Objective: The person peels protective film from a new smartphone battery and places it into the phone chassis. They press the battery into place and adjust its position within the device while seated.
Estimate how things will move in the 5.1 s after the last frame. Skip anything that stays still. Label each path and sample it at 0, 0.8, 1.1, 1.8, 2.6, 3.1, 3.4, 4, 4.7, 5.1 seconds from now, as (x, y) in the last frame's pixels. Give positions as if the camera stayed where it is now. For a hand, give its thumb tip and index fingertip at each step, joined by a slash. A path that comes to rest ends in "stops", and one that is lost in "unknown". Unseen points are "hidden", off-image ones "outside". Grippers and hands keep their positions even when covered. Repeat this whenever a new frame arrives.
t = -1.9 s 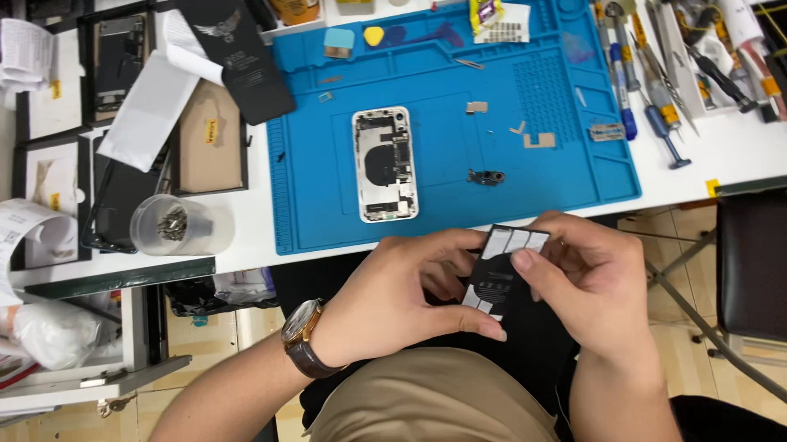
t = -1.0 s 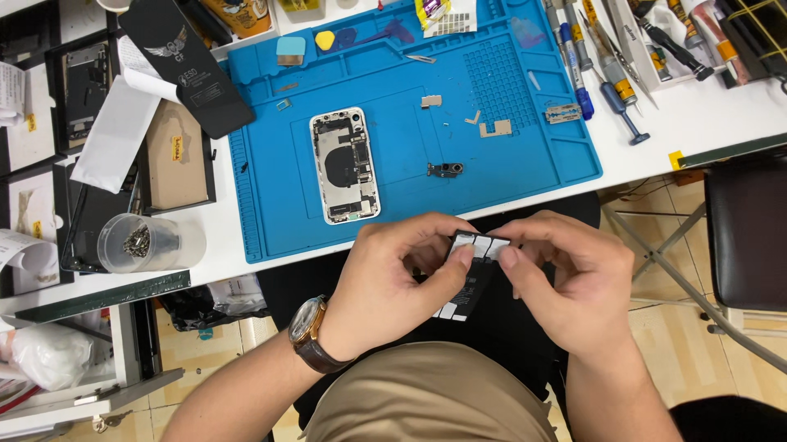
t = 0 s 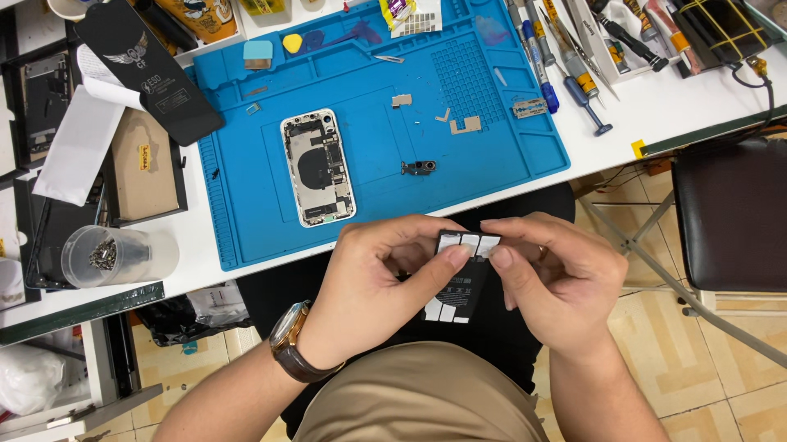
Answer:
black phone battery: (459, 277) (456, 271) (459, 268) (403, 312) (386, 304) (401, 328) (406, 329) (412, 335) (399, 304) (408, 295)
left hand: (463, 257)/(467, 250) (460, 266)/(469, 219) (456, 283)/(452, 284) (394, 324)/(384, 360) (386, 315)/(377, 300) (381, 329)/(384, 319) (380, 334)/(388, 320) (368, 318)/(392, 329) (395, 317)/(374, 319) (400, 305)/(374, 314)
right hand: (496, 252)/(490, 233) (494, 242)/(492, 231) (498, 243)/(496, 231) (440, 323)/(427, 312) (436, 317)/(441, 296) (443, 320)/(441, 308) (444, 322)/(441, 310) (448, 310)/(453, 312) (458, 320)/(466, 301) (459, 301)/(459, 295)

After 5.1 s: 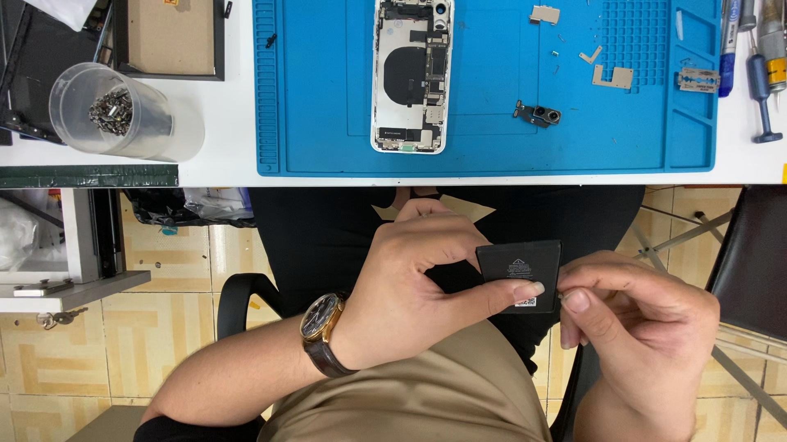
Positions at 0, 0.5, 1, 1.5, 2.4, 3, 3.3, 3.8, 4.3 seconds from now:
black phone battery: (520, 276) (521, 272) (518, 258) (514, 249) (524, 296) (462, 240) (461, 230) (487, 266) (499, 284)
left hand: (533, 295)/(494, 295) (533, 289)/(476, 292) (534, 271)/(493, 282) (536, 268)/(523, 255) (548, 311)/(533, 296) (470, 256)/(459, 239) (462, 242)/(445, 202) (503, 266)/(499, 246) (510, 281)/(514, 269)
right hand: (570, 296)/(567, 288) (563, 287)/(563, 291) (560, 271)/(561, 277) (568, 275)/(575, 264) (578, 299)/(602, 278) (476, 262)/(523, 237) (478, 252)/(520, 226) (537, 246)/(534, 243) (552, 257)/(541, 255)

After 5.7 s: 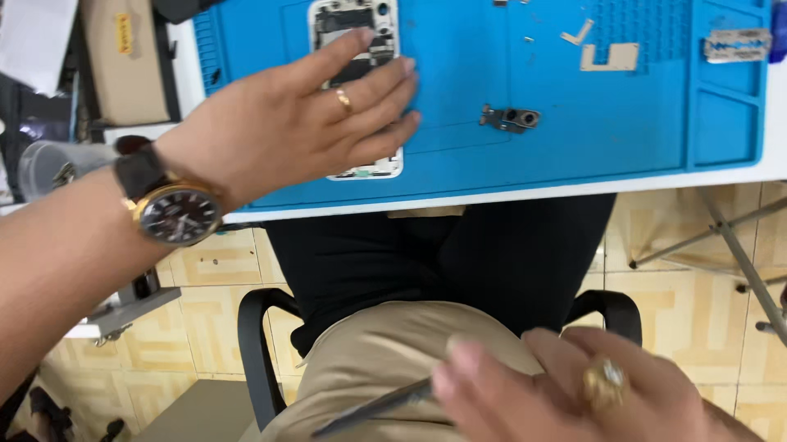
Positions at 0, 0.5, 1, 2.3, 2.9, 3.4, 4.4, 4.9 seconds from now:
black phone battery: (379, 406) (380, 416) (381, 425) (451, 301) (319, 173) (331, 179) stops
open white phone chassis: (357, 88) (336, 99) (314, 151) (302, 143) (302, 143) (315, 150) (308, 146) (315, 152)
left hand: (325, 123)/(423, 115) (308, 116)/(387, 104) (335, 198)/(342, 92) (305, 259)/(308, 228) (236, 200)/(255, 169) (255, 213)/(271, 185) (253, 219)/(261, 175) (269, 231)/(266, 183)

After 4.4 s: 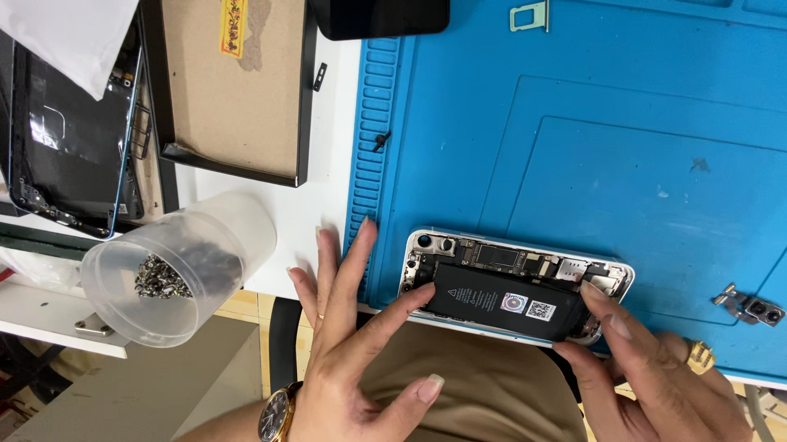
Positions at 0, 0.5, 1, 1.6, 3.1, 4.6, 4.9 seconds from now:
black phone battery: (504, 303) (500, 302) (501, 300) (505, 301) (504, 300) outside outside
open white phone chassis: (514, 289) (512, 290) (512, 287) (515, 289) (518, 293) outside outside
left hand: (436, 378)/(434, 297) (434, 372)/(431, 301) (435, 378)/(431, 303) (432, 385)/(436, 302) (454, 328)/(426, 243) outside outside
right hand: (566, 357)/(616, 305) (572, 339)/(580, 311) (563, 340)/(572, 316) (568, 337)/(557, 315) (554, 334)/(608, 253) outside outside/(523, 431)

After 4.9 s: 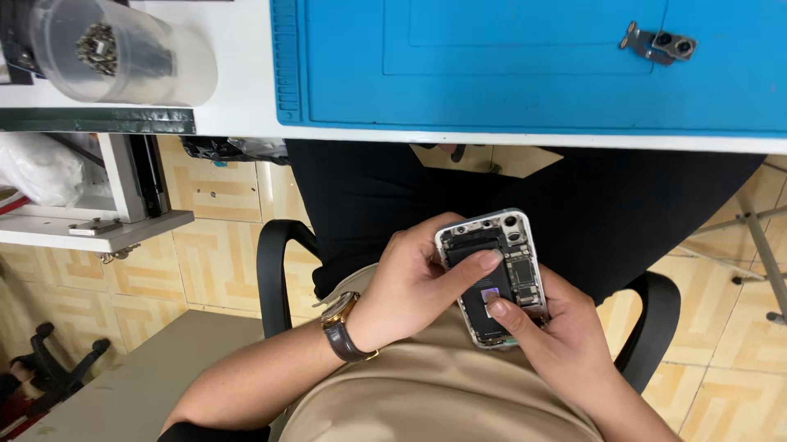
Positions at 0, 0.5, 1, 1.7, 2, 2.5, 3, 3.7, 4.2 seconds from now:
black phone battery: (483, 292) (473, 293) (474, 295) (475, 309) stops
open white phone chassis: (494, 280) (483, 284) (481, 282) (483, 298) stops
left hand: (493, 260)/(466, 268) (472, 267)/(451, 276) (468, 273)/(444, 284) (472, 303)/(448, 302) (475, 308)/(451, 302) (476, 308)/(451, 303) (477, 310)/(456, 299) (476, 312)/(461, 295) (477, 311)/(463, 296)
right hand: (495, 306)/(494, 291) (490, 310)/(483, 303) (502, 313)/(499, 297) (511, 321)/(505, 308) (513, 321)/(507, 312) stops

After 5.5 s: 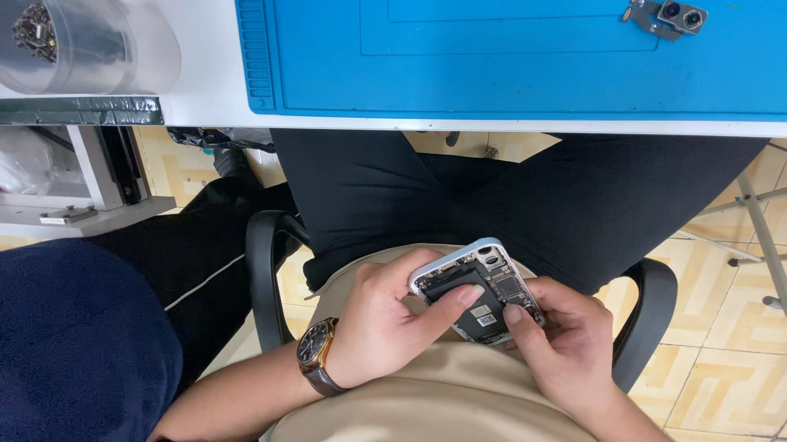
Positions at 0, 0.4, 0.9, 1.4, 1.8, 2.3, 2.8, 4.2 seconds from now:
black phone battery: (471, 304) (472, 285) (479, 279) (470, 285) (478, 278) (476, 269) (487, 263) (491, 266)
open white phone chassis: (478, 293) (481, 272) (489, 264) (485, 271) (488, 262) (488, 257) (502, 251) (506, 253)
left hand: (470, 295)/(456, 290) (471, 278)/(461, 284) (470, 284)/(454, 277) (475, 293)/(460, 270) (467, 275)/(459, 264) (464, 262)/(462, 244) (471, 253)/(462, 254) (473, 252)/(463, 256)
right hand: (511, 311)/(500, 308) (526, 302)/(532, 269) (534, 280)/(546, 280) (526, 278)/(541, 275) (524, 293)/(597, 259) (514, 291)/(536, 251) (539, 274)/(523, 267) (536, 276)/(513, 285)

